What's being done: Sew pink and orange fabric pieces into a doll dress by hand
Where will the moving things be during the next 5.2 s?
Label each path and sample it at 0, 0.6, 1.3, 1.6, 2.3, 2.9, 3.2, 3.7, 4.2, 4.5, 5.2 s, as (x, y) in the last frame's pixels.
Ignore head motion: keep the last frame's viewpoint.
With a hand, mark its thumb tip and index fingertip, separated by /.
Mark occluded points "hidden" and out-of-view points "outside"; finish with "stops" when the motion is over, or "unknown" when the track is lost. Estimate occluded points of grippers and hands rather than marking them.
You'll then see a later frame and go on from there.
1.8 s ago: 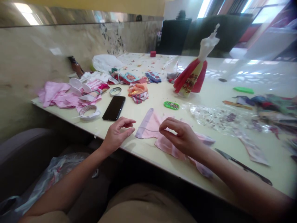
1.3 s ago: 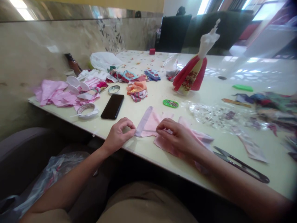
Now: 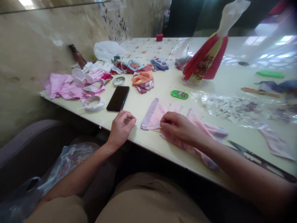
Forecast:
pink fabric dress piece with lavender edges: (177, 125) (175, 131) (176, 124) (176, 124) (176, 124) (176, 124) (176, 124) (176, 124) (177, 125) (178, 125) (180, 126)
left hand: (134, 119)/(135, 121) (139, 125)/(141, 124) (135, 123)/(137, 121) (138, 124)/(140, 123) (140, 126)/(141, 125) (140, 125)/(141, 126) (140, 126)/(141, 127) (140, 125)/(141, 127) (148, 125)/(150, 123) (155, 125)/(156, 127) (155, 123)/(155, 127)
right hand: (162, 124)/(162, 128) (164, 117)/(167, 122) (159, 125)/(160, 129) (159, 125)/(160, 129) (159, 125)/(160, 129) (162, 124)/(162, 130) (160, 125)/(163, 129) (160, 123)/(161, 127) (160, 123)/(160, 127) (160, 123)/(158, 127) (163, 126)/(158, 129)

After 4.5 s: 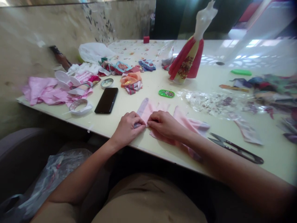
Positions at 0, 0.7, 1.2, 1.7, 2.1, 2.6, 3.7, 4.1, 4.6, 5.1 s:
left hand: (144, 125)/(145, 126) (144, 123)/(144, 127) (143, 123)/(143, 126) (143, 123)/(142, 126) (143, 122)/(142, 125) (143, 124)/(143, 127) (143, 126)/(145, 126) (137, 128)/(142, 125) (133, 130)/(138, 125) (133, 135)/(137, 132)
right hand: (149, 122)/(148, 126) (152, 125)/(148, 128) (153, 127)/(147, 130) (153, 127)/(145, 129) (153, 128)/(146, 131) (154, 125)/(147, 128) (151, 130)/(150, 132) (153, 128)/(149, 131) (150, 130)/(146, 130) (150, 130)/(153, 134)

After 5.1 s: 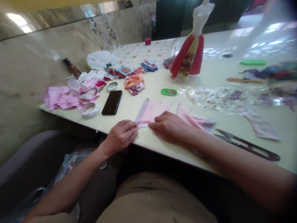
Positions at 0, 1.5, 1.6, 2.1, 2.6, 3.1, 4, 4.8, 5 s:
left hand: (136, 133)/(141, 130) (134, 137)/(137, 129) (133, 137)/(136, 129) (134, 145)/(140, 124) (139, 135)/(147, 119) (153, 105)/(154, 94) (148, 118)/(155, 107) (142, 133)/(153, 119) (140, 147)/(151, 125)
right hand: (152, 128)/(156, 132) (150, 151)/(143, 129) (153, 146)/(145, 129) (152, 147)/(143, 126) (159, 126)/(150, 112) (171, 107)/(163, 95) (188, 149)/(179, 124) (196, 168)/(189, 138) (207, 162)/(198, 136)

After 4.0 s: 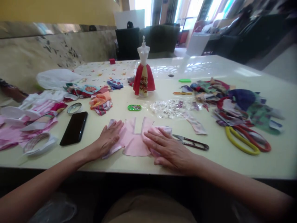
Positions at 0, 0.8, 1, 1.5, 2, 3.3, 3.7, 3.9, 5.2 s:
pink fabric dress piece with lavender edges: (138, 140) (135, 140) (137, 140) (136, 141) (135, 140) (129, 143) (126, 150) (126, 150) (132, 147)
small translucent tape strip: (54, 172) (54, 172) (54, 172) (54, 172) (54, 172) (54, 172) (54, 172) (54, 174) (90, 149)
left hand: (118, 138)/(123, 125) (112, 158)/(121, 139) (112, 174)/(121, 146) (110, 180)/(117, 149) (109, 179)/(113, 150) (99, 183)/(99, 162) (38, 175)/(40, 177) (50, 173)/(54, 175) (79, 159)/(78, 163)
right hand: (154, 162)/(144, 140) (164, 178)/(153, 151) (171, 168)/(160, 147) (160, 173)/(150, 149) (124, 184)/(117, 152) (122, 172)/(118, 151) (123, 163)/(115, 152) (123, 161)/(115, 151) (127, 148)/(125, 148)

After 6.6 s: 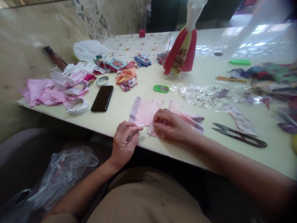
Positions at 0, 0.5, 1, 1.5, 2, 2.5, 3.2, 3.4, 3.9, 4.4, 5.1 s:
pink fabric dress piece with lavender edges: (161, 119) (160, 118) (158, 118) (157, 118) (157, 118) (158, 118) (161, 119) (162, 121) (168, 125) (166, 125) (169, 126)
black thread snips: (239, 136) (239, 136) (239, 136) (239, 136) (239, 136) (239, 136) (239, 136) (239, 136) (235, 134) (258, 121) (209, 120)
small pale pink fabric scrap: (243, 123) (243, 123) (243, 123) (243, 123) (243, 123) (243, 123) (243, 123) (243, 123) (243, 123) (239, 131) (245, 129)
small translucent tape strip: (149, 126) (149, 131) (149, 130) (149, 130) (148, 129) (148, 128) (153, 122) (157, 123) (154, 123) (152, 122) (155, 122)
left hand: (137, 132)/(143, 129) (139, 134)/(146, 133) (146, 140)/(151, 135) (146, 143)/(153, 135) (148, 142)/(153, 136) (143, 130)/(143, 129) (151, 124)/(150, 121) (154, 125)/(154, 122) (155, 126)/(153, 124) (155, 126)/(152, 122) (154, 126)/(151, 120)
right hand: (156, 124)/(155, 127) (156, 125)/(155, 129) (155, 124)/(155, 129) (152, 124)/(154, 128) (152, 124)/(155, 129) (155, 126)/(156, 129) (158, 124)/(156, 125) (163, 122)/(161, 124) (242, 140)/(234, 133) (259, 132)/(256, 121) (214, 119)/(201, 124)

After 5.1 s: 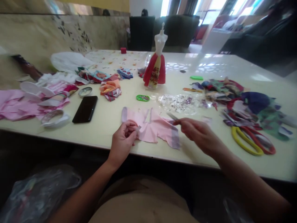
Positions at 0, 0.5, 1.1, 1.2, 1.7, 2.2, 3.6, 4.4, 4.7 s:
pink fabric dress piece with lavender edges: (149, 129) (146, 124) stops
black thread snips: (179, 121) (149, 133) stops
right hand: (181, 121)/(174, 126) (148, 135)/(151, 140) (146, 134)/(147, 137) (146, 134)/(147, 138) (146, 135)/(147, 137) (146, 137)/(148, 136) (149, 135)/(150, 138) stops

